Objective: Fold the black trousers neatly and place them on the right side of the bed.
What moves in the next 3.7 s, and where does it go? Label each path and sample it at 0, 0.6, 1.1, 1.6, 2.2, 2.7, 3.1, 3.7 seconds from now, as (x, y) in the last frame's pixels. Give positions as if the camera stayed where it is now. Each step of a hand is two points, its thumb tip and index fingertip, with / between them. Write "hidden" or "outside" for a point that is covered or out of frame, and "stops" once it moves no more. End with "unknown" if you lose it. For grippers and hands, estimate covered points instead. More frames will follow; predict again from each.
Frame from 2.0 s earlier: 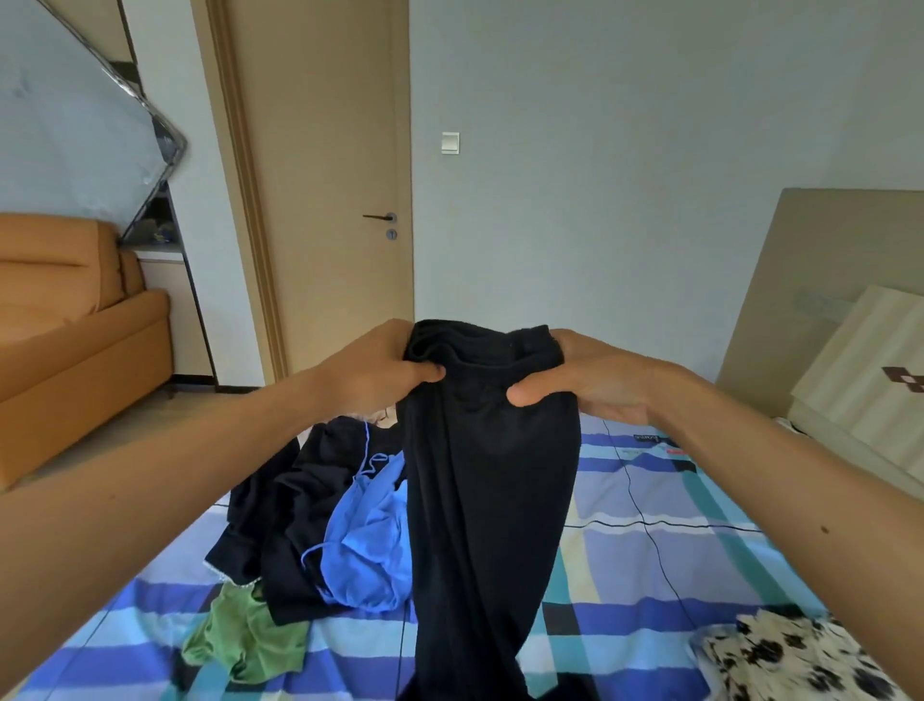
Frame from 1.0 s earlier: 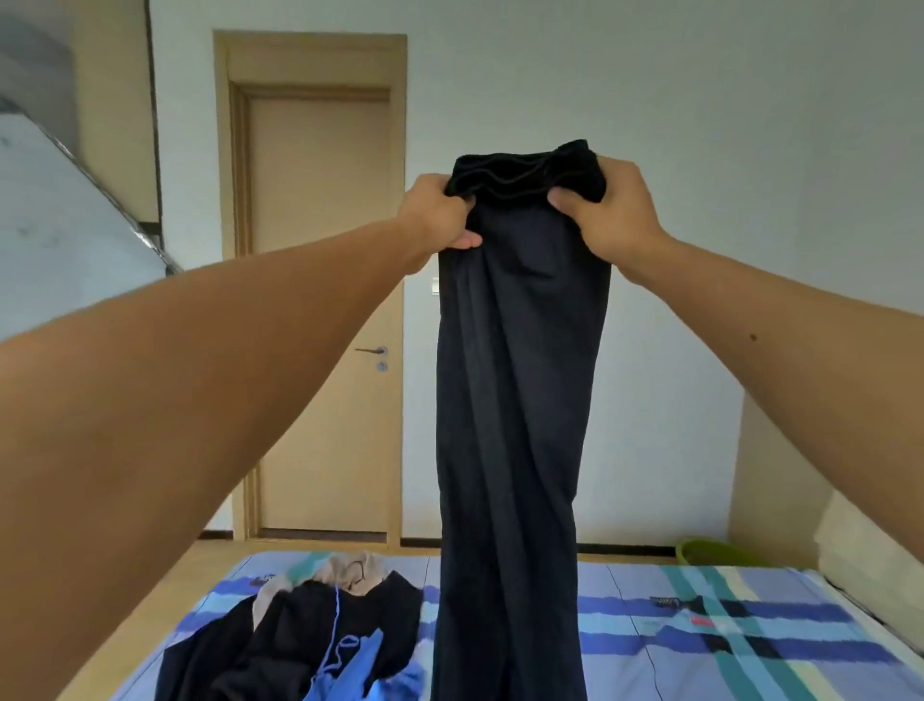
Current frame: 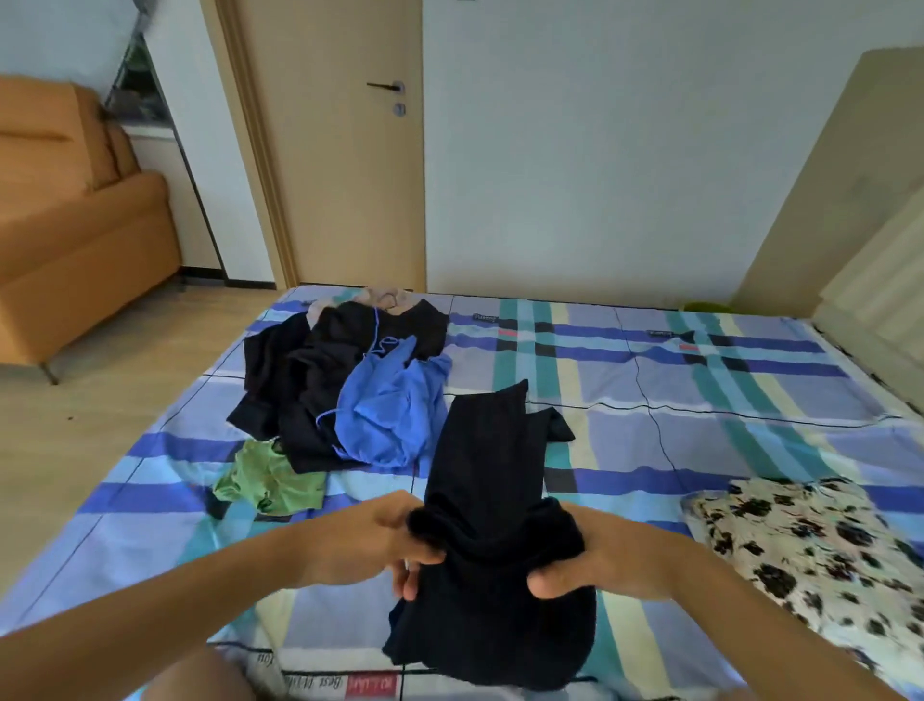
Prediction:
black trousers: (491, 564) (477, 545) (482, 535) (481, 535) (517, 546) (602, 525) (472, 361) (485, 561)
left hand: (439, 556)/(425, 556) (458, 518)/(444, 481) (419, 639)/(439, 604) (419, 637)/(434, 624) (474, 592)/(505, 628) (513, 463)/(534, 465) (390, 308)/(402, 301) (450, 635)/(449, 650)
right hand: (524, 595)/(512, 545) (510, 515)/(533, 469) (470, 678)/(470, 688) (483, 634)/(469, 672) (546, 577)/(576, 544) (644, 547)/(651, 501) (529, 382)/(538, 343) (640, 588)/(671, 543)

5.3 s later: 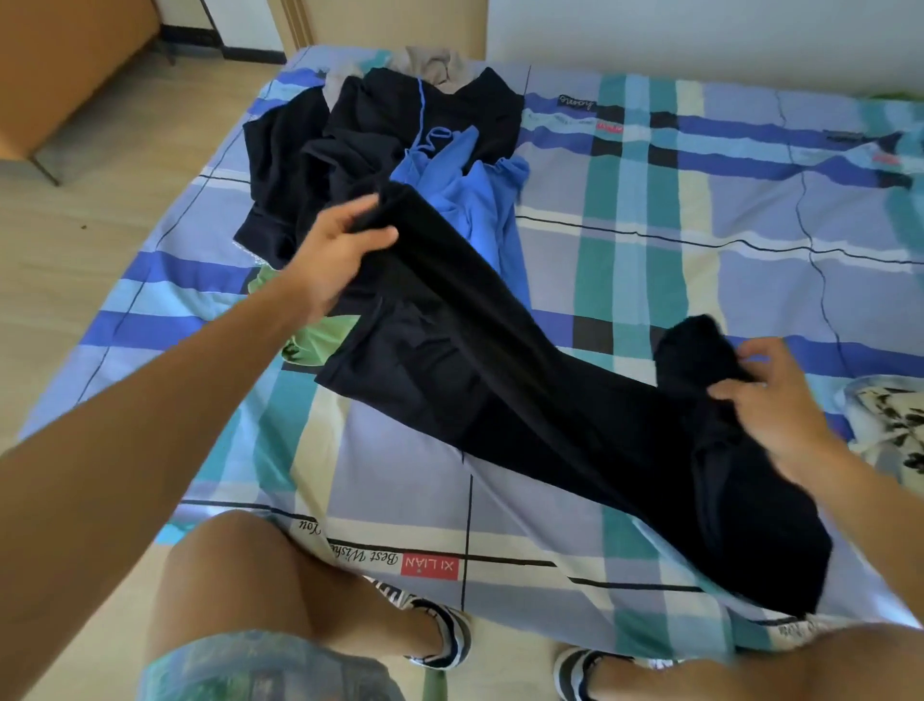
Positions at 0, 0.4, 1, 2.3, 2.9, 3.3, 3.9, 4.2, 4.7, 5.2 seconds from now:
black trousers: (577, 419) (661, 450) (651, 452) (494, 462) (629, 479) (619, 467) (585, 442) (554, 436) (471, 421) (490, 414)
left hand: (398, 237)/(412, 207) (381, 380)/(352, 362) (475, 334)/(460, 300) (206, 143)/(193, 105) (483, 262)/(494, 238) (399, 253)/(377, 226) (597, 491)/(582, 415) (585, 521)/(574, 463) (444, 454)/(447, 458) (409, 398)/(374, 398)
right hand: (713, 388)/(729, 357) outside (887, 439)/(892, 420) (822, 239)/(840, 230) (909, 369)/outside (901, 380)/(922, 372) (819, 361)/(833, 357) (735, 322)/(746, 315) (542, 395)/(584, 373) (565, 430)/(591, 430)

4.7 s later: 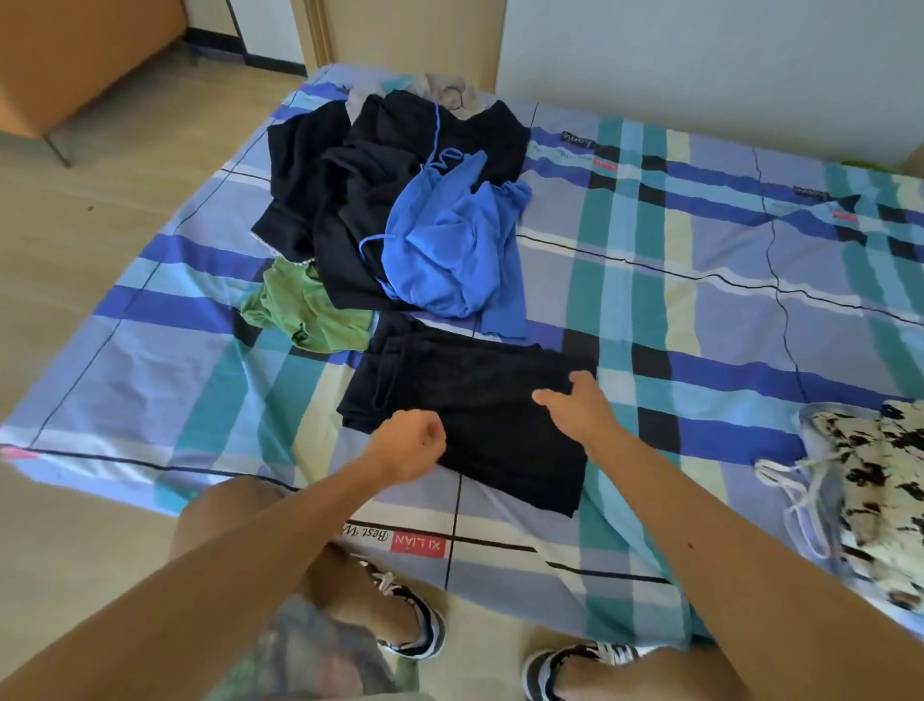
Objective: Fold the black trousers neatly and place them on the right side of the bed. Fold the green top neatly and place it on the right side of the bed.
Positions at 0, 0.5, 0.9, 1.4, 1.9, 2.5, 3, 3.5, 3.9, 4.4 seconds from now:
black trousers: (469, 408) (483, 410) (559, 445) (569, 469) (518, 461) (537, 455) (735, 424) outside outside outside
left hand: (440, 440)/(442, 444) (408, 390)/(374, 389) (481, 438)/(453, 423) (564, 457)/(564, 467) (483, 449)/(440, 430) (537, 439)/(508, 457) (759, 431)/(746, 412) outside/(917, 475) (738, 470)/(711, 438) (571, 460)/(549, 430)
right hand: (533, 391)/(571, 376) (551, 428)/(573, 432) (649, 450)/(657, 429) (645, 449)/(666, 420) (543, 485)/(576, 449) (573, 470)/(582, 457) (824, 451)/(826, 426) outside outside (637, 471)/(653, 429)

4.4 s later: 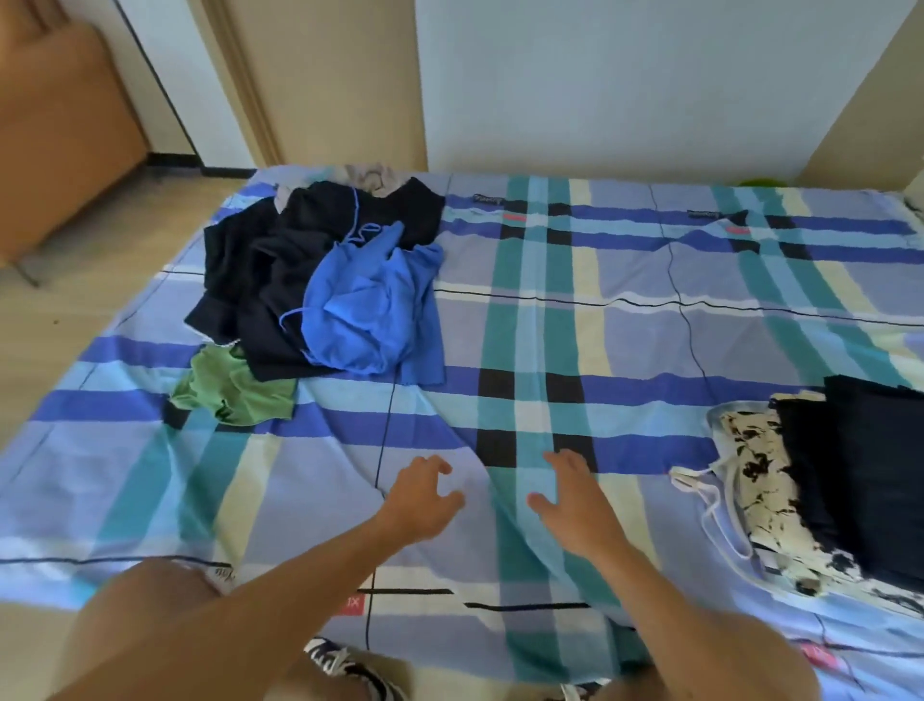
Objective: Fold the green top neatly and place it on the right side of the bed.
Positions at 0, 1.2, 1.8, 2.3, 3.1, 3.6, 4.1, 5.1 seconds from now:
green top: (231, 387) (221, 390) (294, 438) (376, 508) (387, 589) (352, 568) (372, 424) (398, 473)
left hand: (463, 492)/(447, 466) (286, 435)/(287, 415) (397, 543)/(411, 535) (380, 519)/(413, 541) (407, 556)/(398, 571) (310, 447)/(357, 464) (178, 313)/(239, 281) unknown
right hand: (528, 492)/(544, 449) (432, 564)/(450, 477) (444, 472)/(401, 485) (444, 587)/(432, 554) (496, 541)/(517, 520) (390, 505)/(387, 459) (593, 423)/(566, 407) (573, 404)/(571, 407)

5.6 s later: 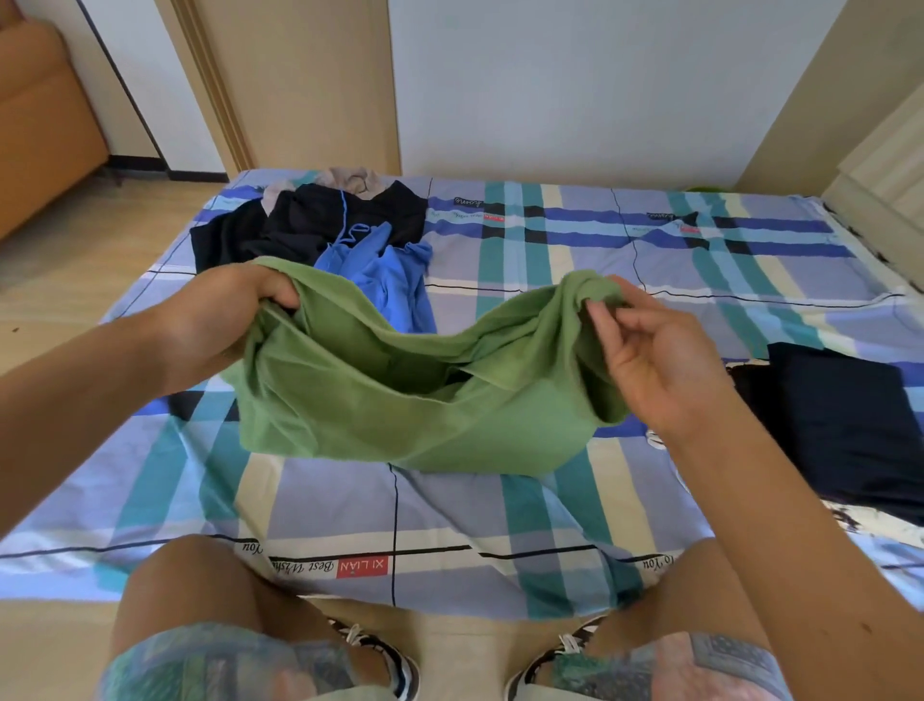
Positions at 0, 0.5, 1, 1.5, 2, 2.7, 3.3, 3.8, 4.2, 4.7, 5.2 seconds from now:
green top: (426, 390) (411, 400) (421, 399) (427, 397) (370, 431) (438, 384) (429, 366) (418, 391) (420, 378) (400, 383) (464, 300)
right hand: (607, 321)/(599, 284) (614, 329)/(635, 362) (570, 328)/(597, 336) (597, 362)/(587, 393) (479, 448)/(500, 429) (703, 218)/(680, 225) (657, 236)/(684, 213) (623, 290)/(613, 272) (638, 245)/(635, 251) (602, 342)/(599, 317) (567, 72)/(559, 74)

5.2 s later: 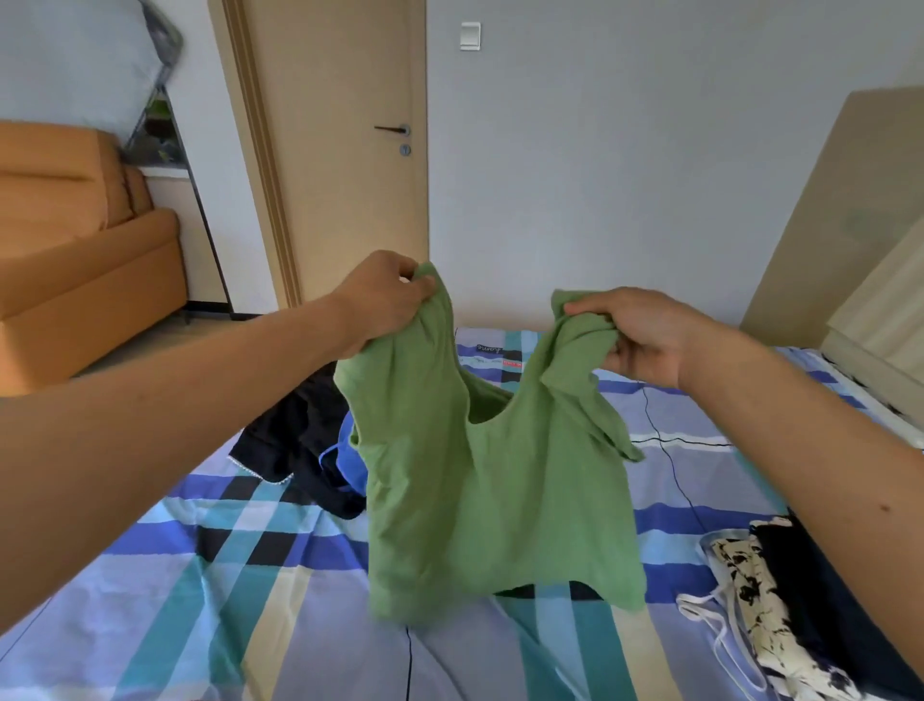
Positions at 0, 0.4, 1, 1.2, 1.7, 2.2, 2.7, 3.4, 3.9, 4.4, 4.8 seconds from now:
green top: (488, 470) (490, 386) (439, 480) (479, 461) (485, 492) (477, 639) (480, 577) (483, 598) (483, 659) (566, 605) (838, 467)
left hand: (434, 271)/(436, 296) (506, 255)/(492, 219) (430, 347)/(428, 342) (424, 307)/(433, 314) (444, 486)/(440, 486) (440, 695)/(447, 678) (470, 626)/(475, 571) (448, 650)/(407, 626) (472, 700)/(461, 696) (541, 595)/(517, 562) (820, 466)/(759, 415)
right hand: (564, 306)/(558, 307) (518, 173)/(485, 206) (482, 367)/(474, 353) (498, 336)/(496, 335) (517, 523)/(514, 514) outside/(497, 689) (498, 634)/(510, 578) (507, 655)/(521, 633) outside/(535, 677) (602, 605)/(597, 550) (909, 493)/(900, 443)

